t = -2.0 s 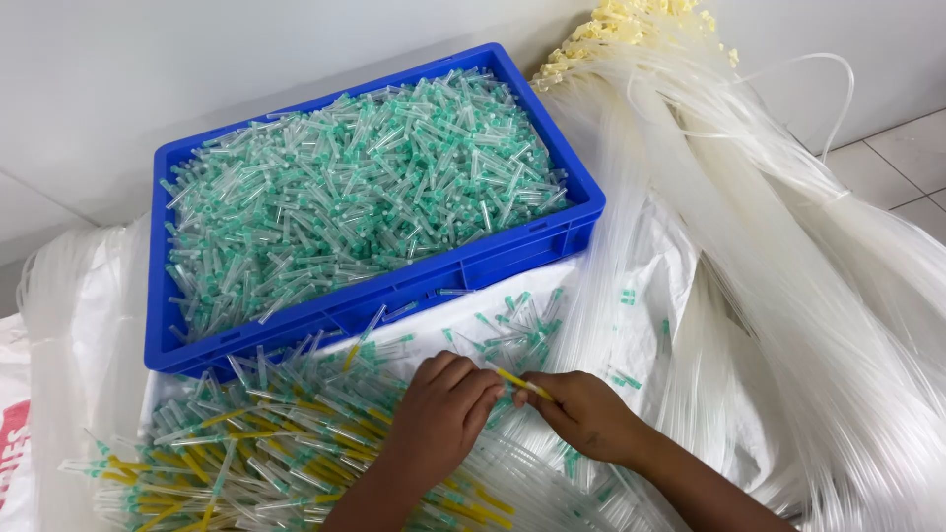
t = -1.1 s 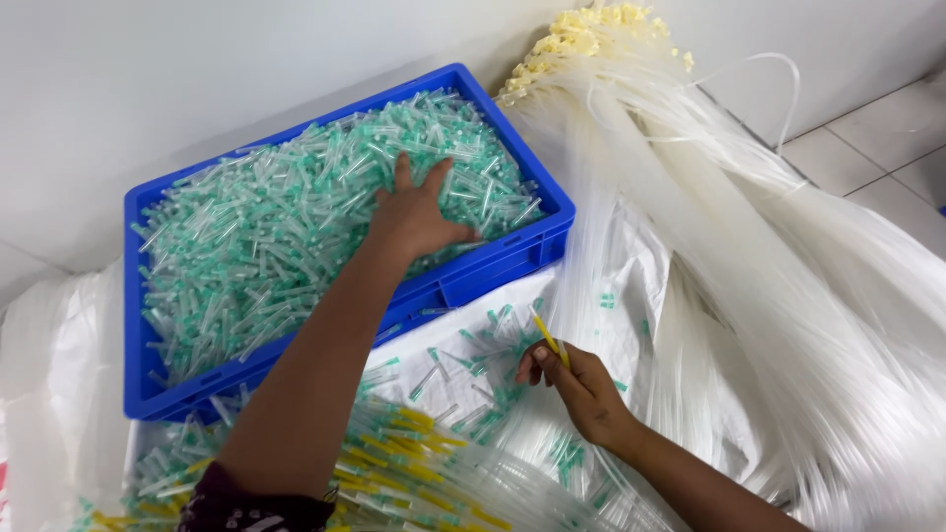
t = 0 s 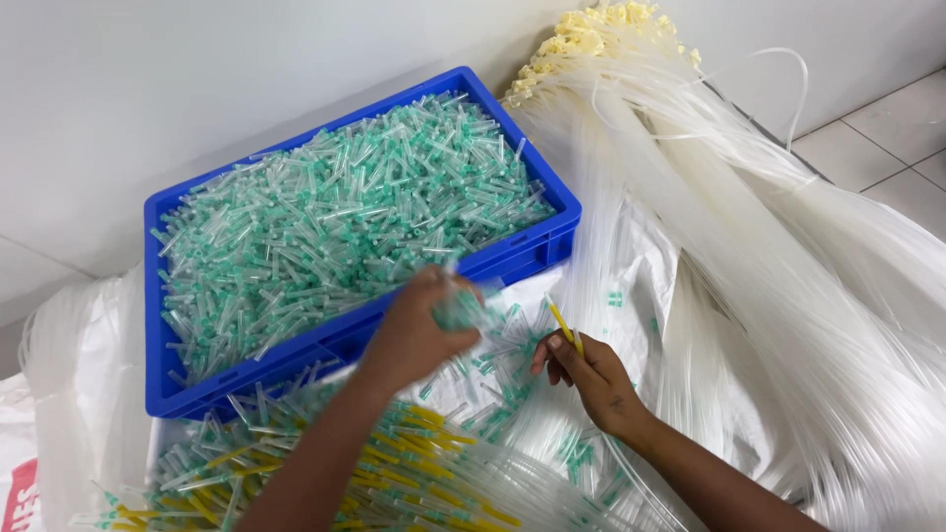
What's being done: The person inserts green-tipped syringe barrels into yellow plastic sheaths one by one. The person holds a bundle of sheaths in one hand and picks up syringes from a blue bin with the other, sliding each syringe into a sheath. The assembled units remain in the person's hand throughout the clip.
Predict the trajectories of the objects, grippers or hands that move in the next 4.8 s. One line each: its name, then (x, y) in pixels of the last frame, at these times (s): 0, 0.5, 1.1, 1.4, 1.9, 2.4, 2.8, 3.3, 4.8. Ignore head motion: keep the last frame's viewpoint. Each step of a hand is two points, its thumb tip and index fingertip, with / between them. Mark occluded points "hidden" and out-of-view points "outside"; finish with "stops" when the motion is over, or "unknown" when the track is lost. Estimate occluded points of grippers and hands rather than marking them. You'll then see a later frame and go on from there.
clear tube with a yellow sleeve: (565, 327) (535, 363) (519, 405) (526, 408) (537, 385) (543, 386) (545, 403) (552, 361) hidden
handful of green-tipped syringe barrels: (464, 310) (477, 358) stops
left hand: (476, 339)/(470, 294) (494, 359)/(503, 328) (493, 400)/(486, 398) (469, 386)/(454, 396) (483, 399)/(487, 387) (488, 390)/(485, 382) (493, 401)/(479, 419) (414, 372)/(396, 351) (314, 489)/(309, 484)
right hand: (557, 338)/(539, 364) (533, 374)/(523, 402) (519, 401)/(503, 371) (518, 414)/(513, 398) (521, 380)/(530, 409) (524, 386)/(530, 417) (525, 400)/(528, 414) (531, 363)/(533, 372) (546, 475)/(545, 451)

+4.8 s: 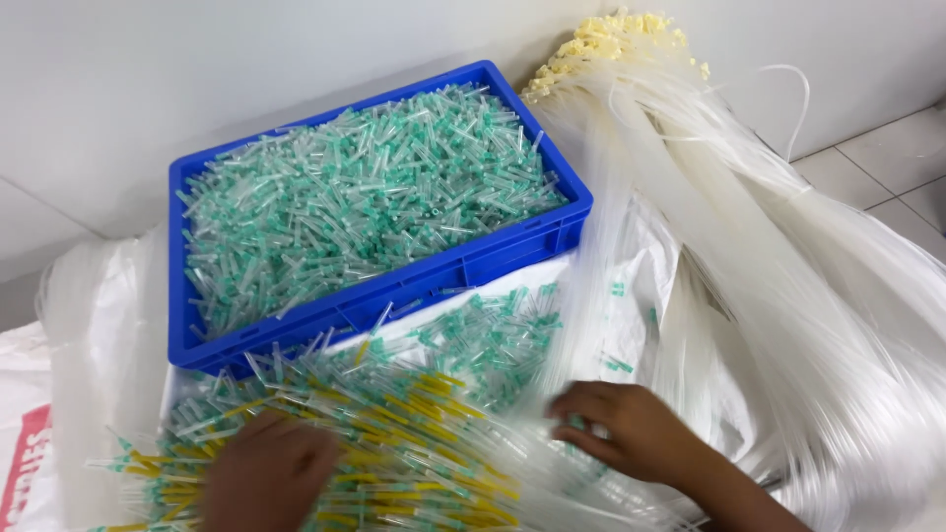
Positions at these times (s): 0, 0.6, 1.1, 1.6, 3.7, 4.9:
clear tubing bundle with cream connectors and green tips: (806, 296) (806, 296) (895, 334) (924, 377) (778, 321) (185, 221)
left hand: (327, 450)/(322, 446) (386, 448)/(384, 433) (337, 452)/(333, 435) (597, 519)/(588, 429) (593, 283)/(603, 238) outside
right hand: (556, 438)/(554, 416) (858, 286)/outside (914, 316)/outside (774, 354)/(794, 298) (667, 92)/(621, 101) (646, 476)/(633, 458)

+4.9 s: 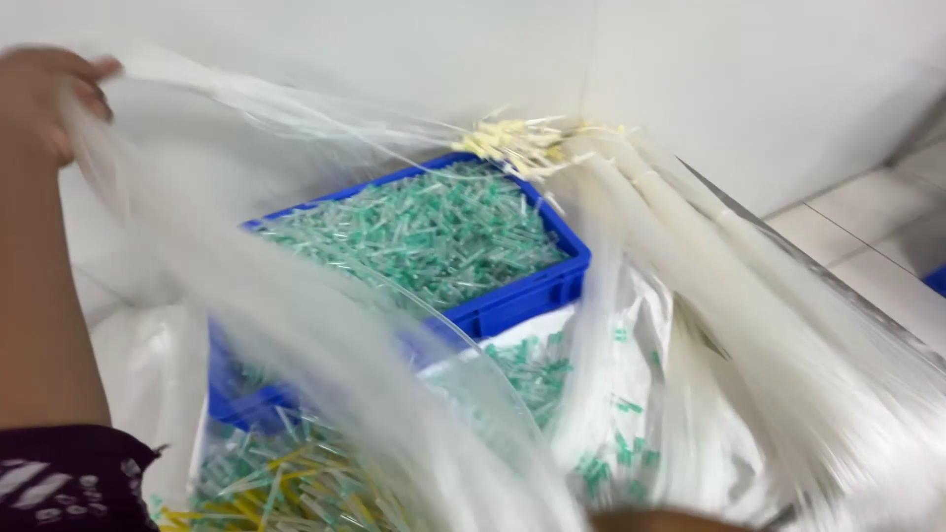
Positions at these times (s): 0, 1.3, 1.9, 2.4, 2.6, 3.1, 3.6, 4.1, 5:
clear tubing bundle with cream connectors and green tips: (236, 281) (175, 416) outside outside (157, 506) (245, 378) stops
clear tubing bundle with yellow sleeves: (754, 347) (754, 347) (754, 347) (754, 347) (754, 347) (729, 337) (751, 342) (783, 334) (747, 281)
left hand: (89, 68)/(104, 71) (55, 324)/(31, 337) outside outside outside outside/(252, 508) (527, 364)/(532, 331) (826, 372)/(819, 331) (636, 349)/(641, 347)

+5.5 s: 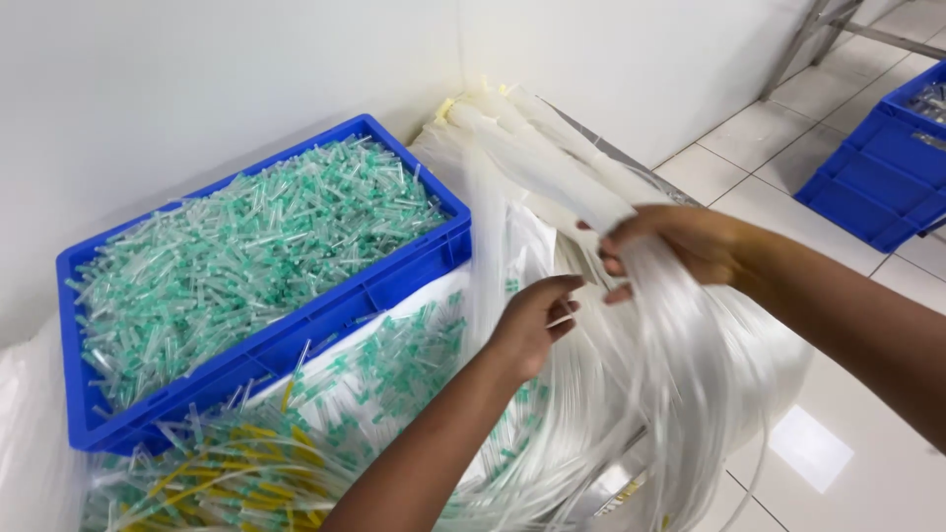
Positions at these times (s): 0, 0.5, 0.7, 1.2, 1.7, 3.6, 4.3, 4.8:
clear tubing bundle with yellow sleeves: (665, 288) (751, 277) (813, 177) (794, 157) (616, 281) (580, 353) outside (609, 490)
left hand: (561, 277)/(564, 285) (595, 408)/(591, 403) (547, 296)/(523, 325) (465, 67)/(469, 83) (507, 129)/(510, 135) (672, 427)/(648, 376) outside/(568, 486) (341, 494)/(367, 438)
right hand: (610, 239)/(593, 240) (683, 230)/(669, 236) (721, 113)/(683, 120) (721, 112)/(720, 125) (653, 281)/(654, 225) unknown

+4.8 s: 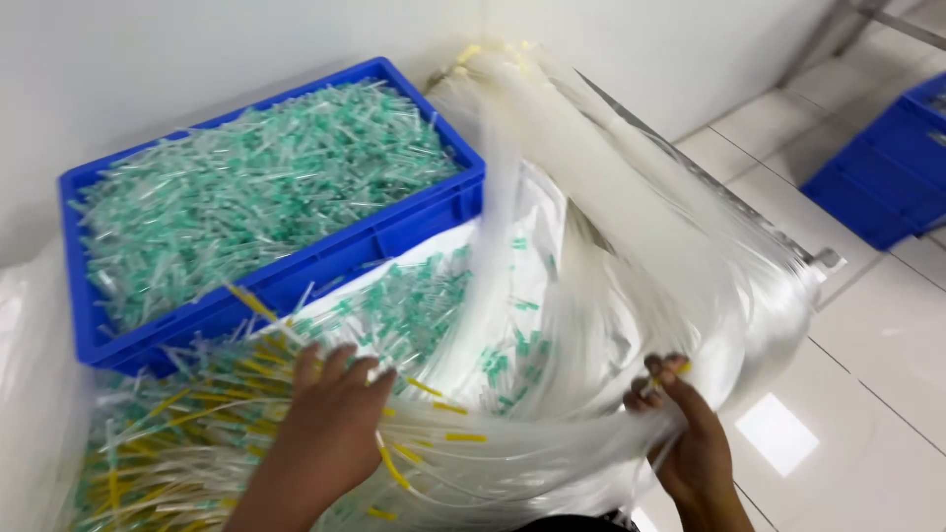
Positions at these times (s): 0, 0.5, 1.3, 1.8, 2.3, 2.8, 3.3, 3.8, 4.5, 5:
clear tubing bundle with yellow sleeves: (650, 414) (640, 367) (643, 361) (585, 420) (579, 439) (592, 438) (580, 455) (567, 457) (575, 443) (581, 429)
left hand: (375, 420)/(400, 372) (475, 475)/(470, 337) (616, 433)/(645, 354) (436, 450)/(453, 409) (437, 432)/(454, 408) (438, 386)/(448, 376) (447, 390)/(450, 389) (470, 415)/(470, 413) (505, 439)/(504, 424) (525, 429)/(515, 418)
right hand: (665, 379)/(670, 369) (643, 315)/(648, 308) (711, 400)/(780, 284) (596, 454)/(565, 416) (592, 474)/(571, 440) (616, 458)/(593, 427) (618, 467)/(572, 442) (552, 311)/(518, 327) (523, 301)/(492, 302) (470, 315)/(437, 313)

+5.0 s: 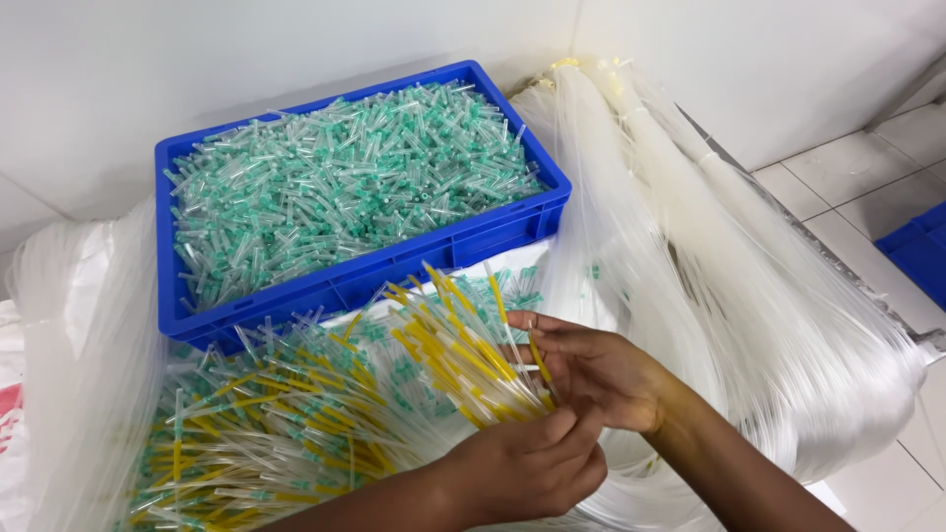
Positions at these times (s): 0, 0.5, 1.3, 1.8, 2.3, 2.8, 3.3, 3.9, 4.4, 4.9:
clear tubing bundle with yellow sleeves: (643, 473) (628, 471) (686, 450) (736, 450) (741, 455) (735, 462) (680, 483) (760, 464) (760, 485) (727, 485)
left hand: (582, 460)/(572, 447) (572, 434)/(567, 435) (558, 495)/(544, 480) (547, 441)/(544, 447) (524, 432)/(529, 421) (543, 492)/(546, 471) (553, 448)/(544, 432) (614, 364)/(617, 356) (693, 347)/(685, 339) (641, 504)/(661, 484)
right hand: (538, 330)/(501, 320) (580, 350)/(517, 362) (722, 322)/(679, 290) (824, 335)/(797, 310) (844, 358)/(815, 326) (812, 368)/(781, 342) (580, 456)/(571, 429) outside (905, 452)/(882, 439) (734, 455)/(736, 414)

